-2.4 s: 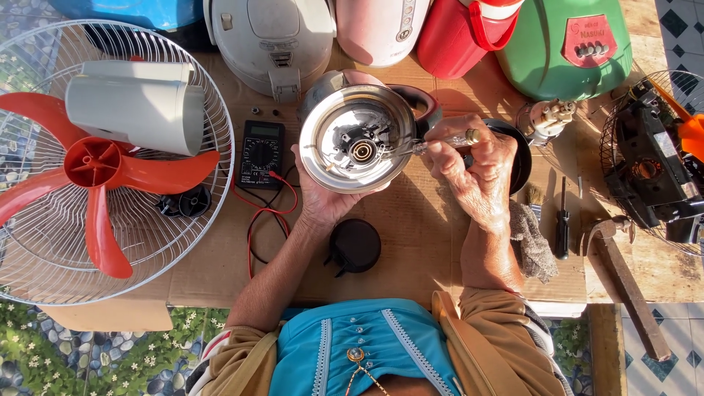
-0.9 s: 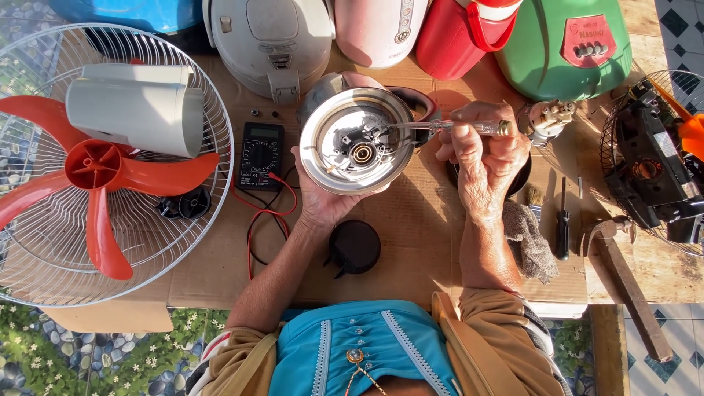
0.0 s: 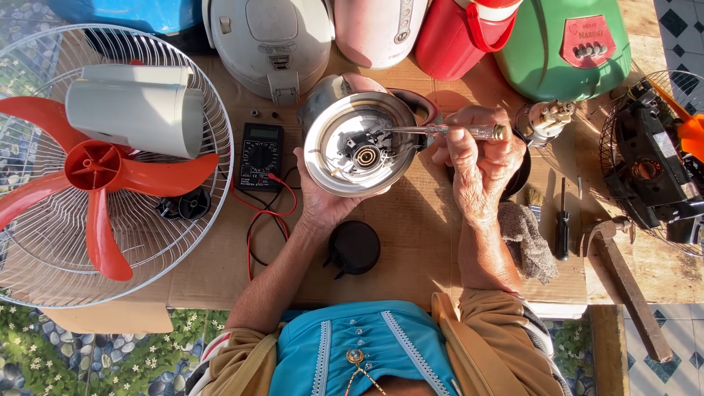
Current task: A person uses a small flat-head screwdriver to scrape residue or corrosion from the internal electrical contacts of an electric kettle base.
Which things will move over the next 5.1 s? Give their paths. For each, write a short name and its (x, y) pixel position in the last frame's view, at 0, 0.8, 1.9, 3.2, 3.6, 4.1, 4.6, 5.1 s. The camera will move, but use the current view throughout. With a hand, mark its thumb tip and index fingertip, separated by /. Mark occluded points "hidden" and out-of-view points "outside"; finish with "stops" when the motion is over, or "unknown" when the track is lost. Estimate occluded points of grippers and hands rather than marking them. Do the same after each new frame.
stainless steel electric kettle: (357, 133) (349, 124) (342, 121) (345, 126) (342, 125) (341, 123) (344, 127) (345, 127)
clear-handled flat-head screwdriver: (445, 131) (435, 143) (403, 167) (430, 141) (424, 146) (432, 145) stops
left hand: (295, 146)/(359, 138) (296, 153)/(349, 139) (292, 146)/(326, 136) (284, 150)/(342, 132) (285, 150)/(345, 132) (270, 163)/(325, 145) (244, 182)/(299, 164) (286, 149)/(344, 133)
right hand: (453, 128)/(451, 123) (447, 139)/(443, 136) (401, 169)/(403, 152) (431, 139)/(432, 135) (429, 150)/(428, 142) (439, 145)/(438, 137) (445, 138)/(445, 131) (433, 142)/(437, 135)

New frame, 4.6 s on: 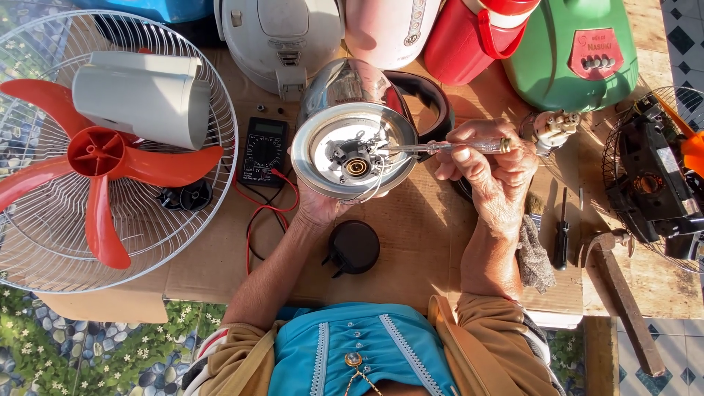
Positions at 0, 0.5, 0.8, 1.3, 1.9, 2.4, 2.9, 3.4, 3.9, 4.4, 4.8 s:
clear-handled flat-head screwdriver: (447, 146) (444, 148) (447, 152) (462, 152) (459, 155) (463, 155) (433, 177) (444, 176) (475, 159) (468, 155) (498, 165)
left hand: (248, 179)/(304, 164) (292, 148)/(351, 134) (292, 148)/(351, 134) (293, 148)/(357, 138) (291, 147)/(361, 139) (291, 149)/(356, 139) (294, 150)/(352, 136) (295, 153)/(357, 139) (347, 181)/(315, 131) (376, 177)/(285, 116) (375, 183)/(297, 123)
right hand: (454, 145)/(454, 137) (442, 148)/(446, 141) (449, 154)/(450, 145) (472, 150)/(471, 140) (470, 151)/(469, 144) (479, 146)/(476, 141) (428, 179)/(443, 146) (444, 176)/(449, 163) (475, 160)/(478, 161) (467, 163)/(472, 151) (499, 164)/(502, 157)

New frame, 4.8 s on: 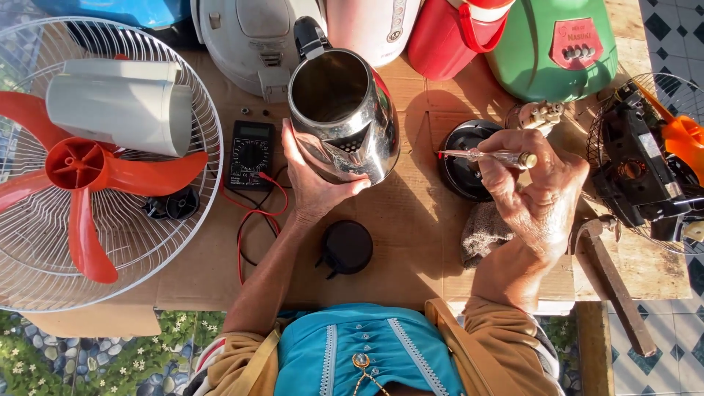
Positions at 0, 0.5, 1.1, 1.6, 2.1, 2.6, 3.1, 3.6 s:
stainless steel electric kettle: (343, 119) (347, 119) (340, 116) (325, 105) (318, 107) (353, 115) (357, 107) (375, 92)
clear-handled flat-head screwdriver: (484, 156) (449, 199) (412, 196) (420, 213) stops
black round kettle lid with hinge tabs: (347, 246) (347, 246) (347, 246) (347, 246) (343, 242) (361, 244) stops
black plastic kettle bottom cover: (479, 161) (479, 161) (479, 161) (479, 161) (479, 161) (479, 161) (485, 157) (476, 144)
left hand: (364, 179)/(282, 122) (372, 179)/(292, 119) (374, 177)/(277, 114) (331, 159)/(262, 113) (306, 159)/(277, 132) (367, 165)/(294, 111) (384, 163)/(299, 103) (389, 150)/(323, 97)
right hand: (485, 155)/(488, 148) (453, 186)/(449, 190) (398, 200)/(421, 191) (352, 272)/(346, 227) (365, 258)/(339, 220) (435, 208)/(434, 192) (456, 193)/(461, 187) (467, 185)/(458, 185)

